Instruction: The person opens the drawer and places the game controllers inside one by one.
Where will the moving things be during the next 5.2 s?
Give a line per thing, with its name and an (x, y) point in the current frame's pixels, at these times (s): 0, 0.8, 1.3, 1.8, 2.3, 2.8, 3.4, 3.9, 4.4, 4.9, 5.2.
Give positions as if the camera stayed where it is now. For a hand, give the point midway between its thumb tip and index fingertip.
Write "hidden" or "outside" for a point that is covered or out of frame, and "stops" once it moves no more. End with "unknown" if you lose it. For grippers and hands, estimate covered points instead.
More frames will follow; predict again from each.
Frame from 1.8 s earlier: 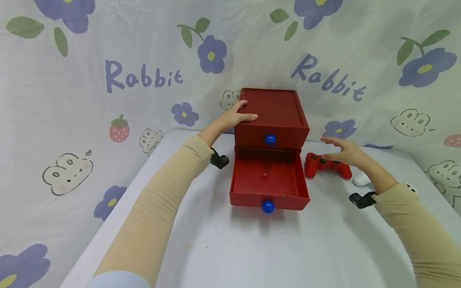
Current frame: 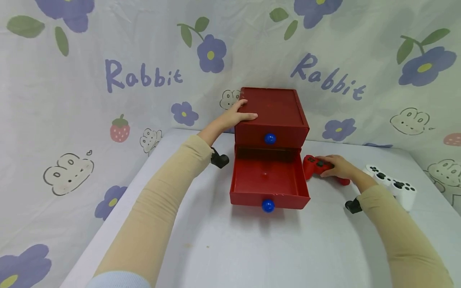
red game controller: (326, 167) (328, 169) (335, 164) (340, 162) (339, 158) (335, 157) (317, 160) (305, 160) (295, 160) (287, 162) (283, 163)
right hand: (312, 166) (318, 167) (325, 162) (329, 160) (327, 157) (320, 155) (302, 159) (290, 160) (281, 159) (273, 161) (268, 163)

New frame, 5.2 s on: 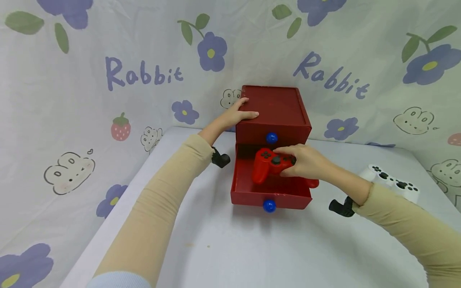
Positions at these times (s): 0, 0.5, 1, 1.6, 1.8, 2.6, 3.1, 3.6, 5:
red game controller: (285, 163) (278, 164) (274, 168) (271, 169) (270, 170) (274, 170) stops
right hand: (270, 164) (262, 164) (260, 168) (258, 169) (258, 171) (261, 167) (270, 165) (275, 181) (257, 212)

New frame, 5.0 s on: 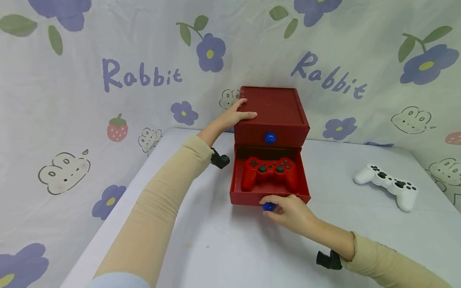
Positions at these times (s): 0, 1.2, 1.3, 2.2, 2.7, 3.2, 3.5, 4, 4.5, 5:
red drawer with blue knob: (269, 183) (268, 170) (269, 170) (269, 165) (268, 159) (268, 156) stops
right hand: (256, 212) (254, 191) (254, 191) (255, 182) (254, 171) (254, 163) (254, 160) (255, 159) (257, 169) (256, 174)

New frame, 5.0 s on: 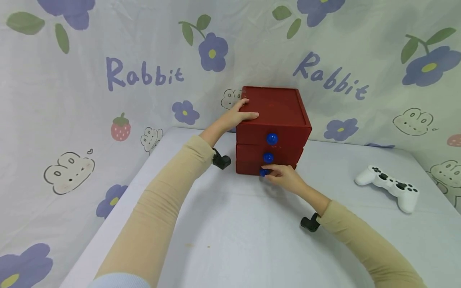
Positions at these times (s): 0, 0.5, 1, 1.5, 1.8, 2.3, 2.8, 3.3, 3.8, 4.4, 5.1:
red drawer with blue knob: (266, 169) (266, 169) (265, 168) (265, 169) (265, 172) (265, 177) (265, 183) (265, 189) (265, 192) stops
right hand: (257, 174) (254, 174) (253, 174) (252, 178) (252, 184) (253, 192) (252, 205) (253, 216) (252, 224) (251, 228) (254, 229)

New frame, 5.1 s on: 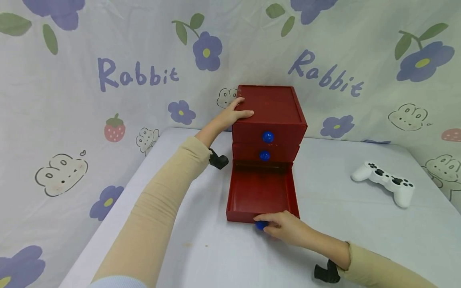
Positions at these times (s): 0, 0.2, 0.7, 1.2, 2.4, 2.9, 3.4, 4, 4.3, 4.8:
white game controller: (387, 178) (387, 178) (387, 178) (387, 178) (387, 178) (387, 179) (387, 179) (383, 177) (378, 171) (370, 168)
right hand: (252, 229) (265, 220) (315, 176) (358, 156) (377, 170) unknown

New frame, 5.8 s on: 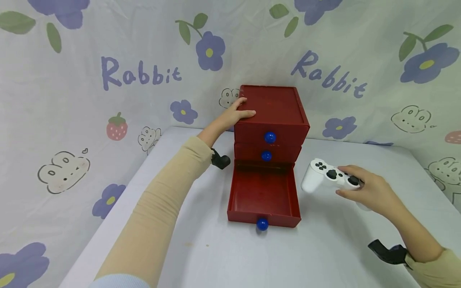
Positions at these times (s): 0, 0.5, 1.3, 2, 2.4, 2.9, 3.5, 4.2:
white game controller: (341, 179) (320, 180) (289, 182) (276, 181) (270, 183) (266, 186) (262, 188) (263, 188)
right hand: (332, 182) (311, 183) (282, 183) (268, 183) (263, 185) (258, 189) (254, 191) (254, 191)

